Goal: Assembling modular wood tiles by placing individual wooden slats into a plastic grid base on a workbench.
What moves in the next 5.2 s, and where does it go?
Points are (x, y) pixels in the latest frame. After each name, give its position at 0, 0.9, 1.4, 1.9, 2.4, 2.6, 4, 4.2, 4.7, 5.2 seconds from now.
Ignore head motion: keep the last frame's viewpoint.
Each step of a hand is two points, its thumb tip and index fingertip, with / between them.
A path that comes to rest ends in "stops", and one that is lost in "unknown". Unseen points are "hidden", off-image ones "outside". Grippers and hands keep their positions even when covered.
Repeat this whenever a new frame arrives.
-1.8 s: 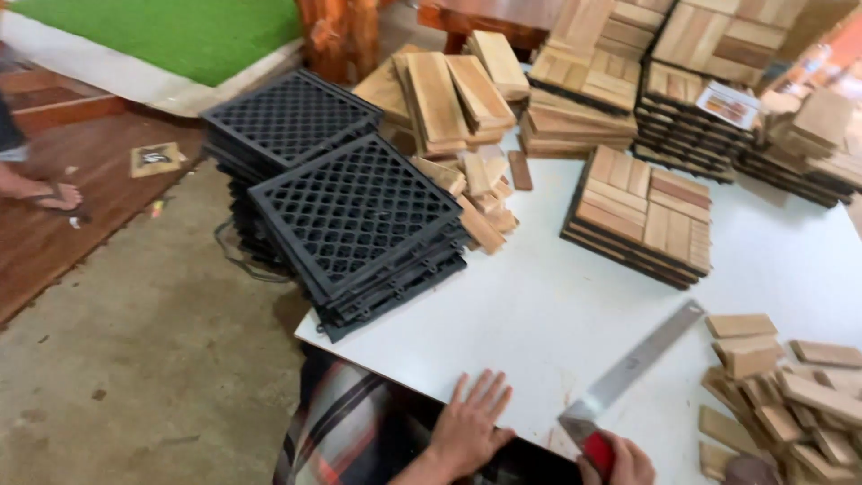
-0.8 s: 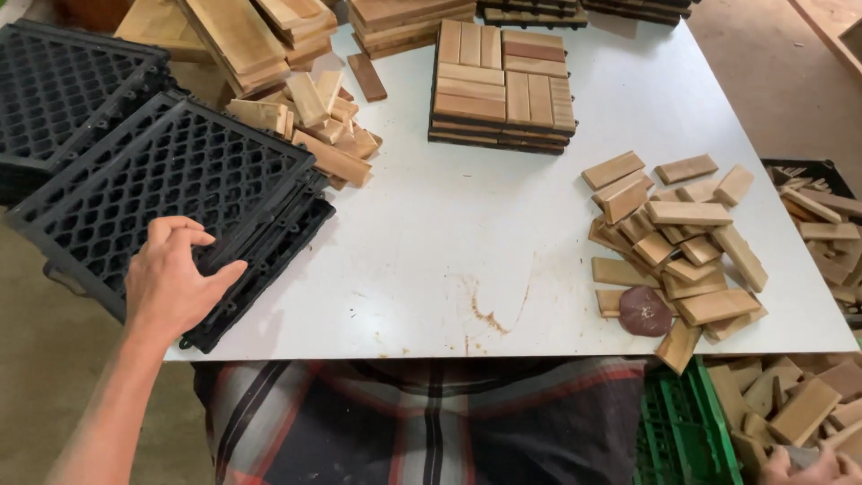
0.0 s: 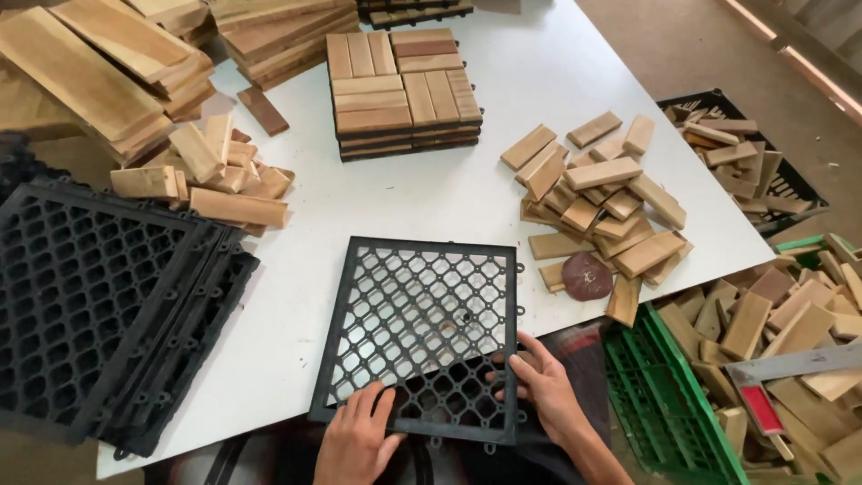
black plastic grid base: (420, 337) (404, 274) (388, 266) (390, 266) (391, 266) (395, 264) (390, 272) (419, 267) stops
round sanding disc: (586, 276) (565, 272) (728, 330) (728, 340) stops
reddish-tan wooden slat: (624, 299) (624, 299) (624, 299) (625, 284) (646, 285) (600, 293) (551, 322) (492, 333) (346, 312) (190, 157)
left hand: (397, 435)/(393, 393) (376, 350)/(340, 322) (379, 357)/(333, 334) unknown
right hand: (513, 351)/(516, 329) (554, 294)/(571, 270) (745, 342)/(752, 337) (579, 294)/(617, 272) (695, 298)/(675, 290) (658, 301)/(640, 298) (590, 334)/(584, 319) (509, 346)/(496, 328) (355, 318)/(352, 323) (356, 297)/(353, 278)

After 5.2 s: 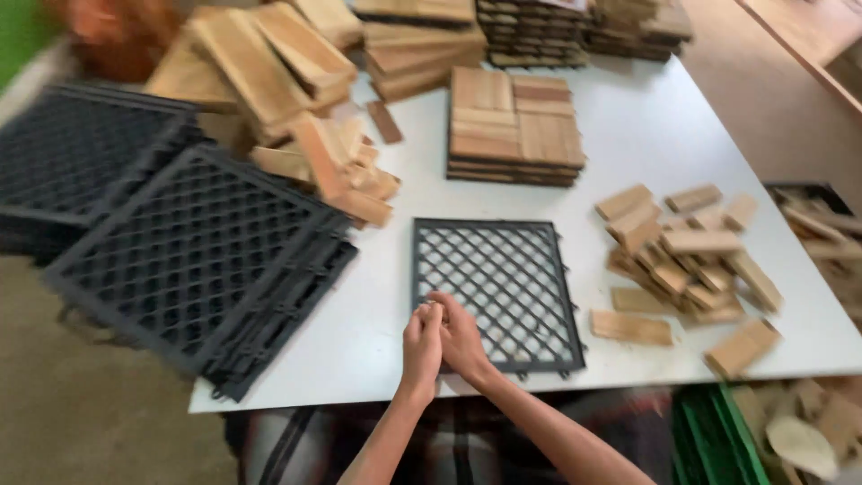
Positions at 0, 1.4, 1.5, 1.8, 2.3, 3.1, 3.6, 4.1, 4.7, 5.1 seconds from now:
light streaked wooden slat: (632, 327) (580, 389) (599, 392) (515, 389) (484, 357) (452, 366) stops
pale olive-tan wooden slat: (644, 302) (644, 302) (644, 302) (644, 302) (644, 302) (644, 302) (644, 302) (645, 308) (606, 326) (590, 336)
left hand: (439, 300)/(434, 303) (555, 366)/(572, 378) (538, 371)/(554, 391) (481, 374)/(494, 386) (399, 353)/(400, 349) (427, 393)/(416, 354) (418, 394)/(410, 353) (412, 390)/(408, 350) (391, 389)/(401, 344) (497, 380)/(489, 347)
right hand: (432, 318)/(430, 300) (594, 373)/(597, 352) (550, 413)/(554, 364) (590, 393)/(581, 358) (518, 351)/(517, 335) (469, 390)/(474, 346) (481, 403)/(490, 361) (603, 332)/(620, 306) (600, 341)/(619, 316) (593, 352)/(599, 341)

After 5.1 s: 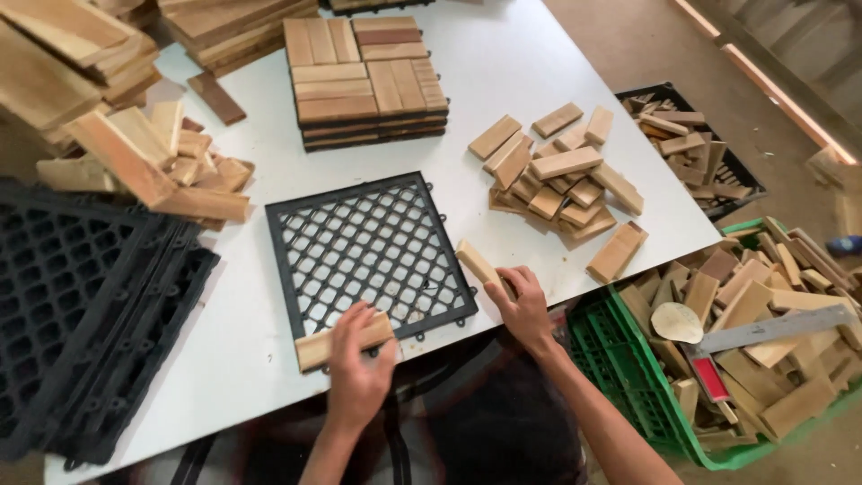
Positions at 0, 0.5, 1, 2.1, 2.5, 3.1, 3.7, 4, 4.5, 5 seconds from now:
pale olive-tan wooden slat: (483, 269) (407, 324) (340, 317) (337, 313) (328, 314) stops
warm brown wooden slat: hidden (583, 228) (583, 228) (583, 228) (593, 213) (501, 260) (339, 274) (333, 283) stops
left hand: (392, 341)/(379, 309) (387, 321)/(384, 305) (286, 324)/(308, 312) (320, 340)/(294, 307) (340, 337)/(297, 300) (337, 340)/(307, 314) (299, 308)/(295, 287) (285, 304)/(293, 302) (288, 313)/(287, 302) (287, 311)/(287, 328)
right hand: (488, 284)/(494, 272) (437, 321)/(439, 284) (401, 337)/(407, 274) (401, 315)/(408, 263) (534, 205)/(542, 179) (534, 255)/(536, 237) (377, 264)/(378, 243) (374, 267)/(372, 249) (401, 261)/(387, 249) (538, 213)/(541, 194)

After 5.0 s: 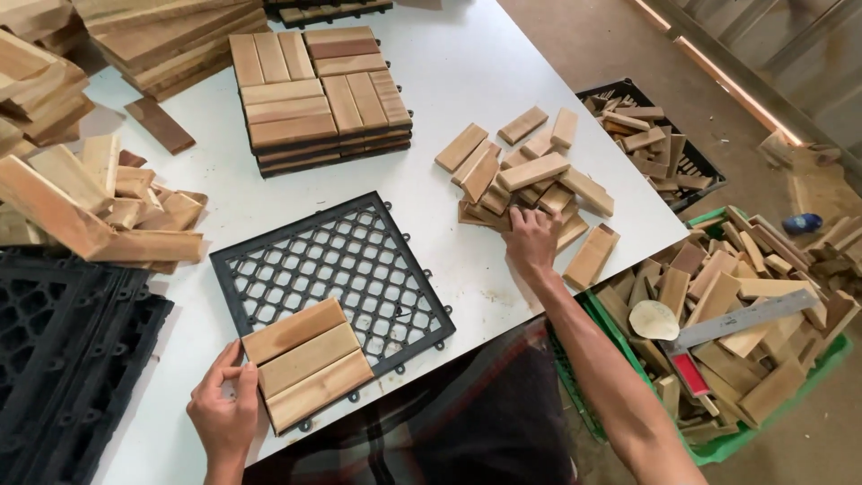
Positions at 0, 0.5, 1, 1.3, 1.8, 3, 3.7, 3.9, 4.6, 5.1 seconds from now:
brown wooden slat: (493, 218) (478, 259) (402, 334) (395, 342) (397, 353) (407, 392) (418, 418) (421, 415) (415, 351) (427, 331)
left hand: (250, 365)/(252, 382) (248, 369)/(249, 373) (392, 364)/(354, 316) (392, 381)/(358, 327) (385, 388)/(356, 343) (402, 387)/(400, 366) (410, 391)/(409, 364) (418, 386)/(419, 363) (332, 359)/(334, 355) (335, 360)/(335, 357)
right hand: (508, 230)/(509, 210) (498, 256)/(481, 268) (405, 336)/(407, 307) (401, 359)/(390, 326) (404, 373)/(392, 335) (410, 366)/(408, 359) (435, 363)/(435, 374) (443, 356)/(435, 367) (456, 328)/(454, 320) (454, 305)/(443, 300)

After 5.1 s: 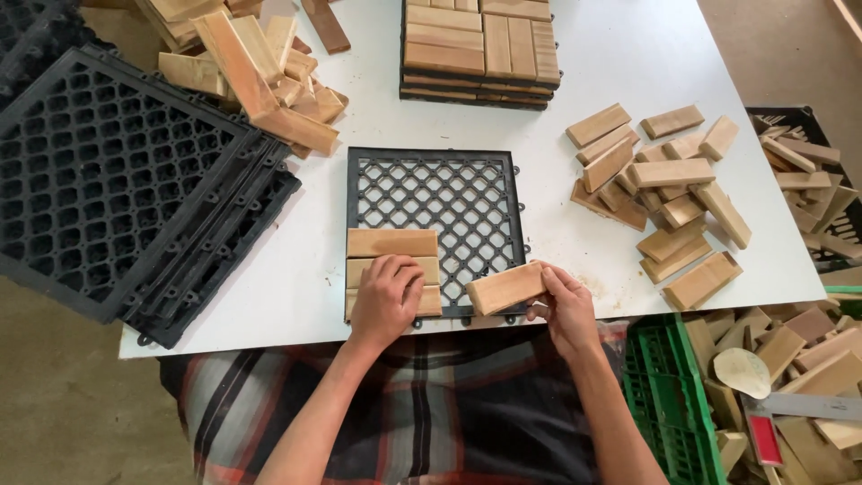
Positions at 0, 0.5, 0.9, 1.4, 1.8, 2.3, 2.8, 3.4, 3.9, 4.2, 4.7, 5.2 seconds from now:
brown wooden slat: (509, 287) (498, 261) (468, 280) (470, 316) (483, 326) (469, 319) (471, 312) (379, 212) (273, 54) stops
left hand: (422, 280)/(421, 278) (424, 281)/(421, 277) (423, 279)/(422, 277) (452, 330)/(441, 292) (447, 343)/(462, 324) (443, 333)/(441, 319) (422, 296)/(438, 304) (359, 238)/(376, 233) (380, 205)/(372, 202) (465, 268)/(455, 238) (462, 277)/(460, 244) (457, 283)/(455, 249)
right hand: (547, 272)/(536, 264) (499, 231)/(500, 229) (472, 303)/(476, 266) (501, 304)/(495, 304) (514, 304)/(517, 315) (499, 315)/(510, 300) (510, 307)/(500, 300) (380, 236)/(388, 266) (382, 211)/(379, 194) (541, 252)/(543, 236) (651, 246)/(660, 252) (622, 235)/(650, 245)

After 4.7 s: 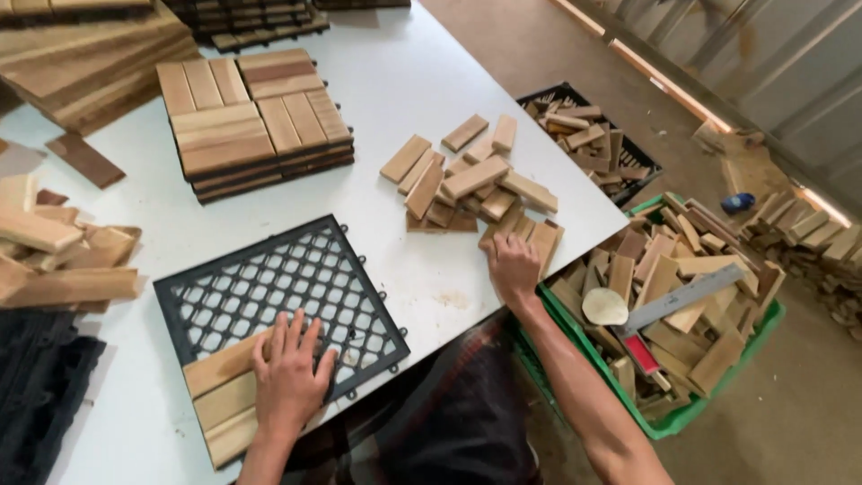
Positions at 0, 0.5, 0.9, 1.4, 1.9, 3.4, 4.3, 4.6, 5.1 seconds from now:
dark-grained wooden slat: (502, 229) (504, 237) (493, 253) (432, 299) (356, 338) (296, 381) (247, 383) (244, 382) (79, 349)
yellowish wooden slat: (520, 232) (523, 233) (485, 278) stops
left hand: (334, 349)/(321, 317) (331, 357)/(318, 325) (337, 349)/(321, 322) (335, 349)/(322, 325) (316, 343)/(312, 349) (250, 343)/(262, 375) (229, 351)/(250, 381) (225, 351)/(242, 385) (87, 361)/(106, 347)
right hand: (491, 240)/(502, 241) (469, 239)/(493, 238) (538, 228)/(523, 245) (479, 266)/(465, 287) (410, 308)/(397, 310) (343, 380)/(331, 384) (290, 396)/(292, 401) (285, 399)/(284, 399) (164, 328)/(167, 347)

